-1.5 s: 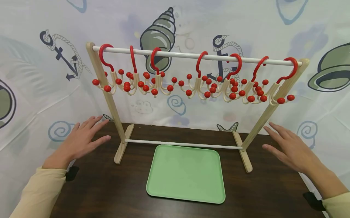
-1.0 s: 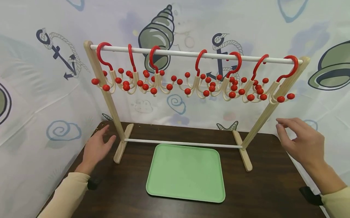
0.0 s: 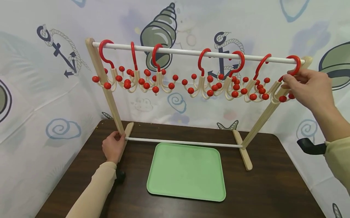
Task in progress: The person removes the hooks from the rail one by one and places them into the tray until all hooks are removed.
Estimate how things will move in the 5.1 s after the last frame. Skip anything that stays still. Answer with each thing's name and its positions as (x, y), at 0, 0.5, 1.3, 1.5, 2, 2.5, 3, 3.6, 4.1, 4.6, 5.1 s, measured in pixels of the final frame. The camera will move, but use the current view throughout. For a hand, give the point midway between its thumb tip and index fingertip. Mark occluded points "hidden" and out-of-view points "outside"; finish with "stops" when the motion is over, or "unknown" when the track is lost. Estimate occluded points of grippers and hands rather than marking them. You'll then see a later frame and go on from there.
red and cream multi-prong hook: (277, 87) (278, 81) (293, 70) (289, 76) (279, 83) (285, 90) (280, 129) (228, 160) (214, 157) stops
right hand: (281, 74) (284, 68) (305, 57) (300, 63) (290, 69) (298, 75) (283, 114) (226, 152) (211, 152) (210, 154) (221, 152)

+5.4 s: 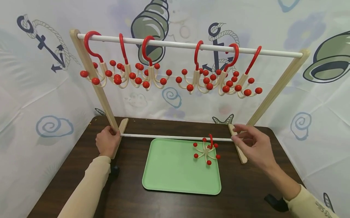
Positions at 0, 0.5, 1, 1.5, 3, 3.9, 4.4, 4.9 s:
red and cream multi-prong hook: (243, 79) (243, 79) (243, 78) (248, 78) (275, 82) (224, 166) (214, 170) (209, 169)
right hand: (230, 133) (253, 73) (239, 70) (248, 66) (278, 66) (222, 159) (212, 166) (204, 167)

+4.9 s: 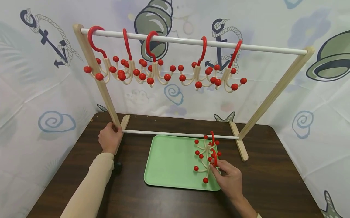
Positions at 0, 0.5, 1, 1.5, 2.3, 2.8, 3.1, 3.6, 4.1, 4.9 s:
red and cream multi-prong hook: (226, 74) (226, 74) (226, 74) (226, 74) (226, 74) (228, 73) (231, 73) (248, 65) (234, 113) (190, 144)
right hand: (206, 164) (205, 163) (212, 168) (230, 156) (230, 66) (224, 64) (228, 64) (247, 55) (228, 107) (186, 141)

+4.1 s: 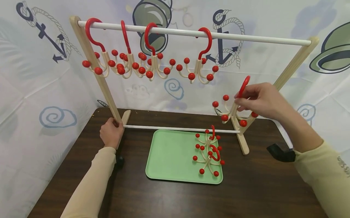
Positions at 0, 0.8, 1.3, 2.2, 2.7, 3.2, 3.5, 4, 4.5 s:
red and cream multi-prong hook: (235, 107) (191, 138) (190, 137) (193, 142) stops
right hand: (229, 101) (187, 135) (185, 135) (188, 141) (190, 140) (202, 124) (209, 90) (204, 49) (200, 46)

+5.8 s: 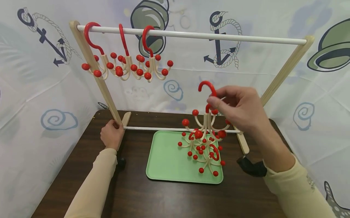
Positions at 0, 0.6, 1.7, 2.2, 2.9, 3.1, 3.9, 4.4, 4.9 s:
red and cream multi-prong hook: (207, 120) (190, 159) (194, 165) (194, 165) (189, 163) stops
right hand: (205, 101) (184, 153) (193, 160) (193, 160) (203, 148) (192, 135) (151, 68) (139, 59) (146, 55)

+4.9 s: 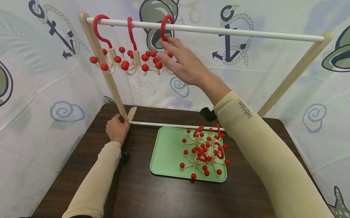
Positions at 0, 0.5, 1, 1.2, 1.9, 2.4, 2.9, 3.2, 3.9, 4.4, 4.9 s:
red and cream multi-prong hook: (166, 56) (179, 55) (191, 69) (187, 89) (174, 129) (173, 135) stops
right hand: (155, 50) (170, 44) (183, 61) (178, 83) (168, 124) (167, 133) (169, 134) (168, 136) (165, 137) (139, 84) (118, 59)

